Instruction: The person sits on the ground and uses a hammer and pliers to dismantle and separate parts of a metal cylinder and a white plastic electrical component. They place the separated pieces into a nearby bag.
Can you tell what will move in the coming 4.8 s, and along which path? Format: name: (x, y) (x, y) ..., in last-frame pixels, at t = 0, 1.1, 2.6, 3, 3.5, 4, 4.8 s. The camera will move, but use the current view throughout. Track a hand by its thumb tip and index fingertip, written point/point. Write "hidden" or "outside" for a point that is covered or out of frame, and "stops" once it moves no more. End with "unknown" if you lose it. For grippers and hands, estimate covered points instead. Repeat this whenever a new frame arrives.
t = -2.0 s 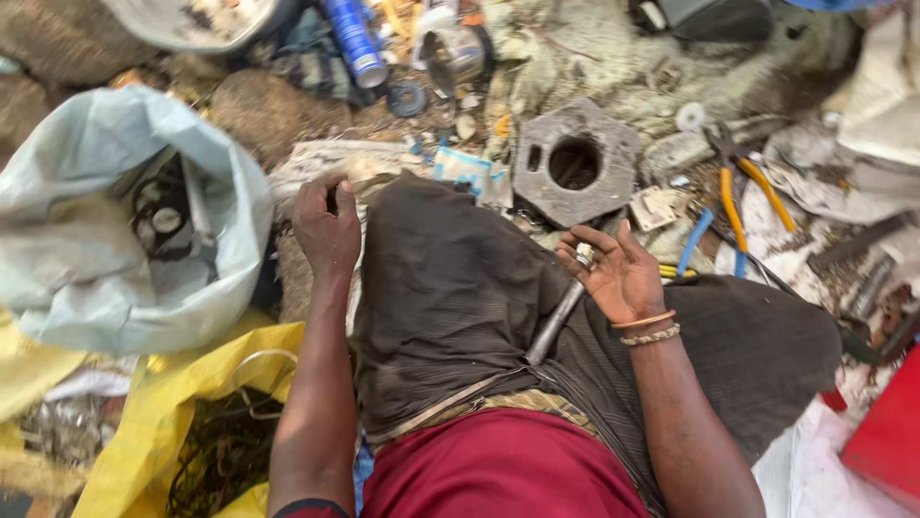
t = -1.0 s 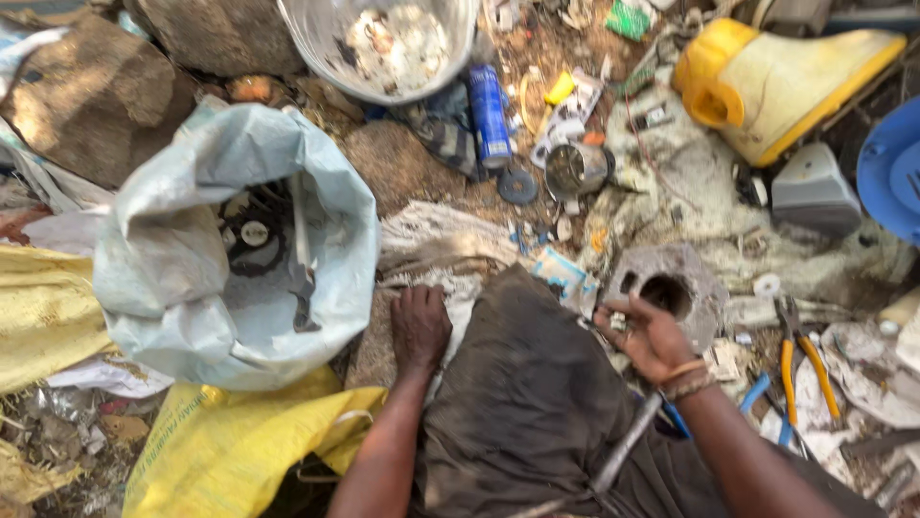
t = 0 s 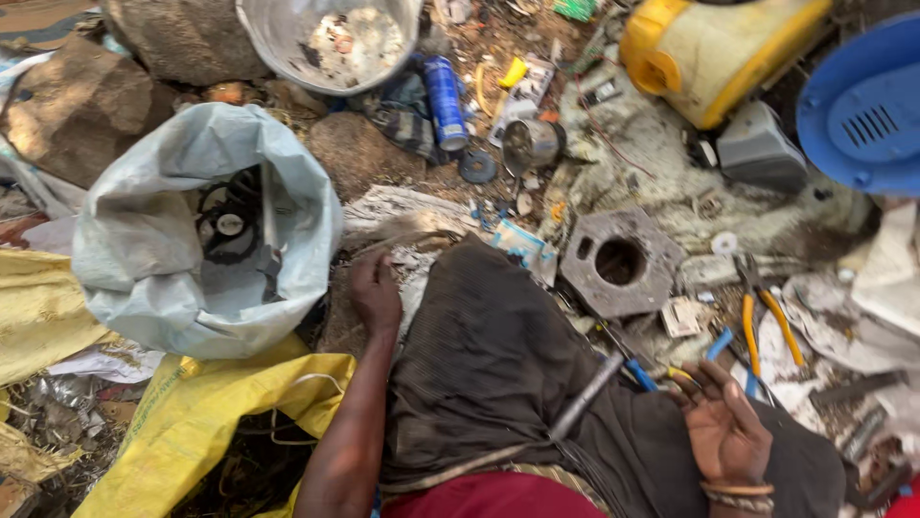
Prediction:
steel jar with white handle: (529, 145) (535, 140) (615, 255) (613, 268) (621, 271) stops
black plastic jar base: (559, 141) (564, 144) (626, 280) (621, 297) stops
blue-handled screwdriver: (637, 371) (637, 371) (637, 371) (642, 370) (684, 333) (665, 283) (675, 288)
left hand: (386, 257)/(382, 249) (539, 148)/(539, 150) (605, 227)/(594, 247) (618, 255)/(610, 260) (632, 248)/(616, 266) (637, 249)/(620, 266) (632, 246)/(611, 259)
right hand: (734, 385)/(702, 363) (749, 439)/(724, 412) (721, 377)/(729, 380) (647, 389)/(652, 374) (678, 351)/(685, 327) (668, 293)/(688, 310) (678, 308)/(675, 301)

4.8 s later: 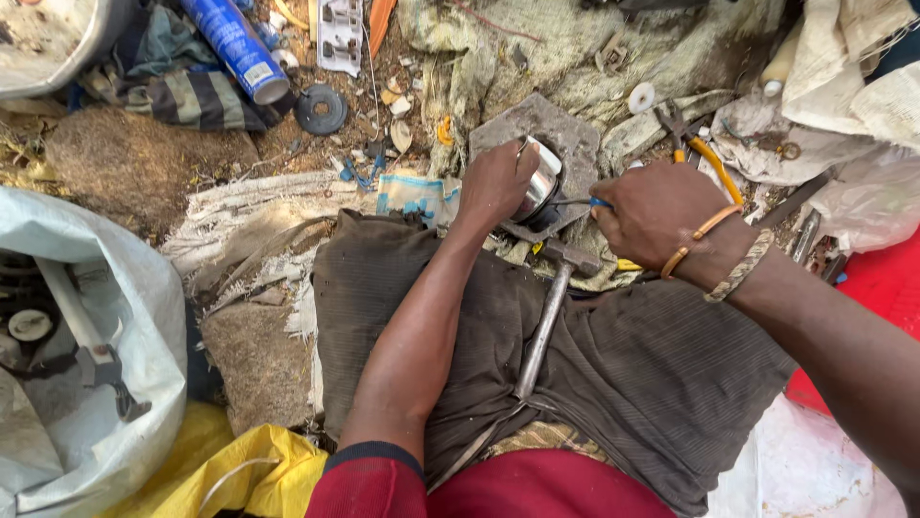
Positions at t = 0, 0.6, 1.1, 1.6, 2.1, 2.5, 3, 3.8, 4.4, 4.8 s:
steel jar with white handle: (538, 178) (540, 176) (533, 171) (510, 166) (439, 179) (398, 166) (395, 176) (443, 183) (529, 227) (516, 221)
black plastic jar base: (546, 210) (545, 212) (544, 217) (523, 272) (532, 254) (576, 223) hidden hidden hidden hidden
dark round base disc: hidden hidden hidden (523, 177) (457, 173) (411, 156) (407, 169) (464, 186) (558, 256) (574, 240)
blue-handled screwdriver: (597, 203) (587, 199) (576, 220) (646, 227) stops
left hand: (536, 145)/(519, 164) (537, 145)/(529, 169) (519, 139)/(509, 162) (480, 125)/(485, 157) (385, 153)/(403, 162) (333, 156)/(360, 137) (326, 162)/(359, 144) (385, 150)/(417, 142) (493, 212)/(504, 236) (466, 202)/(483, 217)
right hand: (606, 217)/(600, 204) (598, 211)/(605, 209) (575, 237)/(586, 228) (542, 268)/(558, 233) (516, 260)/(536, 249) (618, 199)/(572, 188) (466, 122)/(484, 105) (575, 268)/(587, 242) (536, 298)/(575, 231) (602, 235)/(602, 232)

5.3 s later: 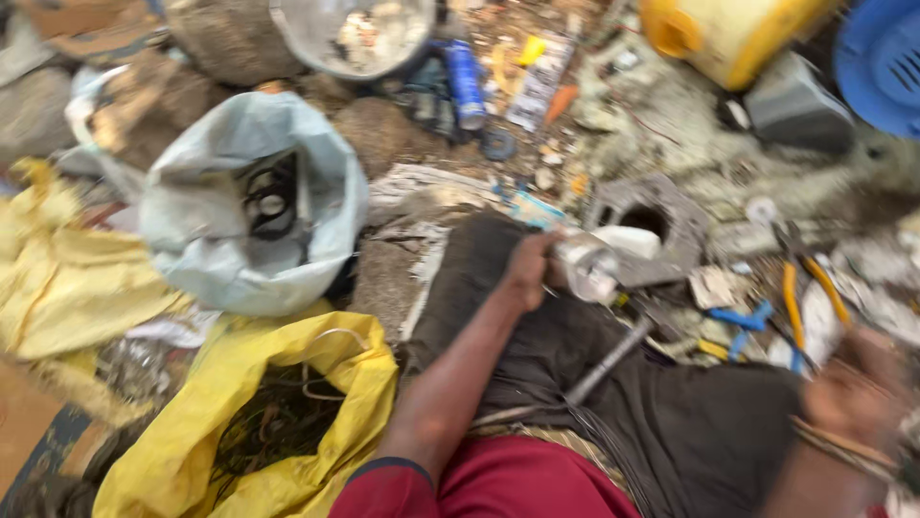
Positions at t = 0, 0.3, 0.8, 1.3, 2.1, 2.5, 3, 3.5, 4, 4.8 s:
steel jar with white handle: (589, 265) (608, 270) (603, 252) (621, 283) (627, 248) outside hidden hidden hidden hidden
left hand: (559, 227)/(572, 236) (599, 229)/(610, 236) (581, 204)/(599, 214) (602, 230)/(622, 239) (435, 240)/(419, 225) (444, 252)/(422, 235) (443, 251)/(420, 234) (457, 286)/(441, 266) (557, 232)/(466, 127) (556, 149)/(541, 135)
right hand: (852, 330)/(853, 331) (649, 203)/(697, 142) (669, 230)/(666, 229) (682, 294)/(651, 266) (649, 265)/(649, 254) (554, 8)/(553, 11) (574, 247)/(573, 238) (752, 383)/(744, 366) (690, 337)/(677, 324) (652, 246)/(653, 241)

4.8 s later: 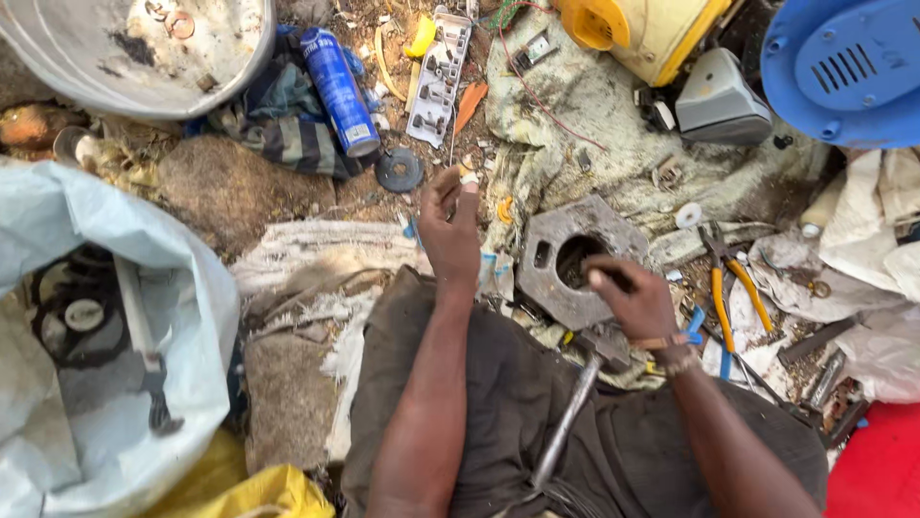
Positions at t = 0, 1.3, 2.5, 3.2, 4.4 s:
small white electrical component: hidden (588, 316) (616, 356) (604, 359) (595, 330)
left hand: (475, 186)/(453, 164) (544, 230)/(545, 207) (606, 362)/(595, 347) (585, 344)/(590, 324) (603, 350)/(604, 322)
right hand: (592, 277)/(590, 265) (601, 307)/(599, 285) (628, 357)/(620, 344) (628, 371)/(622, 355) (635, 326)/(574, 318)

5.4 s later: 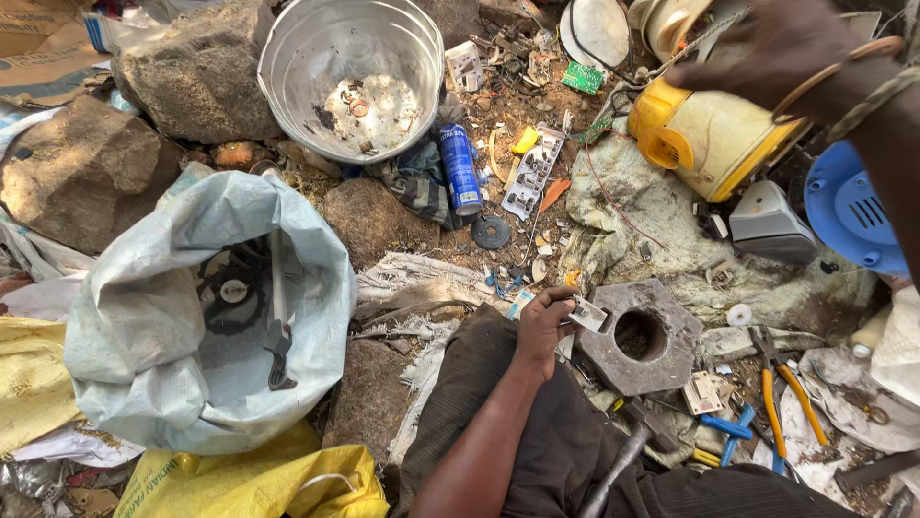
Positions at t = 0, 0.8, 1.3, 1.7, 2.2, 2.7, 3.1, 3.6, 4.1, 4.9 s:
blue-handled screwdriver: (724, 424) (724, 424) (700, 426) (709, 419) (720, 423) stops
yellow-handled screwdriver: (706, 458) (706, 458) (706, 458) (706, 458) (701, 456) (707, 458) (727, 450) stops
small white electrical component: (586, 314) (562, 330) (569, 375) (571, 376) (582, 376) (582, 378) (508, 463) outside (545, 418) (553, 393)
long red-handled screwdriver: hidden hidden hidden hidden hidden hidden hidden hidden outside (715, 397)
left hand: (571, 299)/(576, 290) (544, 312)/(568, 307) (559, 339)/(585, 359) (564, 339)/(588, 361) (567, 337)/(608, 356) (568, 337)/(606, 359) outside outside (544, 373)/(567, 408) (541, 345)/(571, 378)
right hand: (669, 90)/(699, 20) (830, 451)/(825, 444) (706, 433)/(715, 431) (699, 444)/(703, 445) (706, 459)/(694, 440) (703, 468)/(699, 444) (741, 458)/(757, 445) outside outside (716, 434)/(721, 414)

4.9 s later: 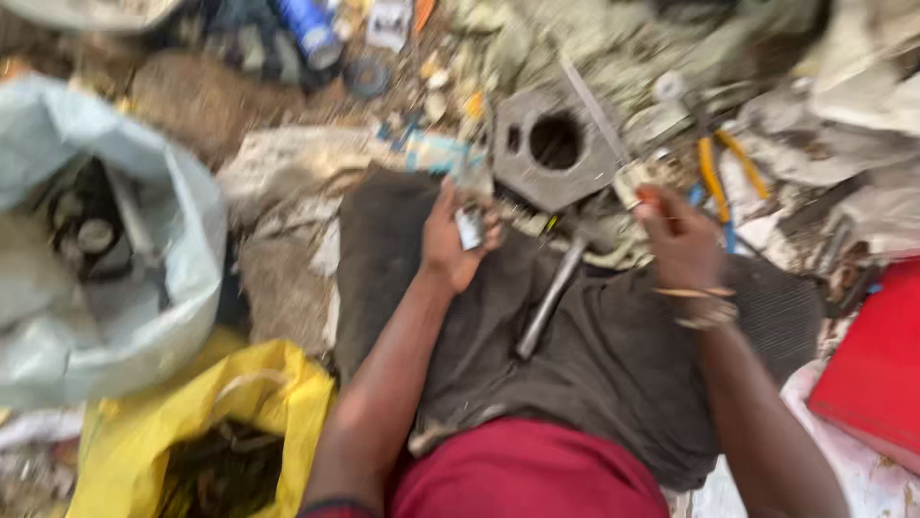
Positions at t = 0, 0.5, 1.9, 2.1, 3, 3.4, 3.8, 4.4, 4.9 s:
small white electrical component: (469, 227) (482, 221) (492, 220) (486, 216) (485, 218) (488, 218) (489, 212) (486, 211) (485, 206)
long red-handled screwdriver: (632, 176) (653, 296) (643, 281) (653, 264) (642, 259) (643, 256) (633, 250) (628, 261) (621, 243)
left hand: (444, 181)/(483, 206) (473, 181)/(495, 198) (481, 185)/(501, 212) (478, 186)/(496, 212) (475, 188)/(491, 212) (474, 186)/(491, 211) (479, 183)/(494, 208) stops
right hand: (642, 214)/(648, 194) (674, 319)/(680, 291) (691, 318)/(678, 271) (701, 286)/(691, 269) (694, 271)/(690, 262) (710, 299)/(675, 243) (673, 276)/(652, 235) (691, 308)/(658, 263) (678, 285)/(647, 247)

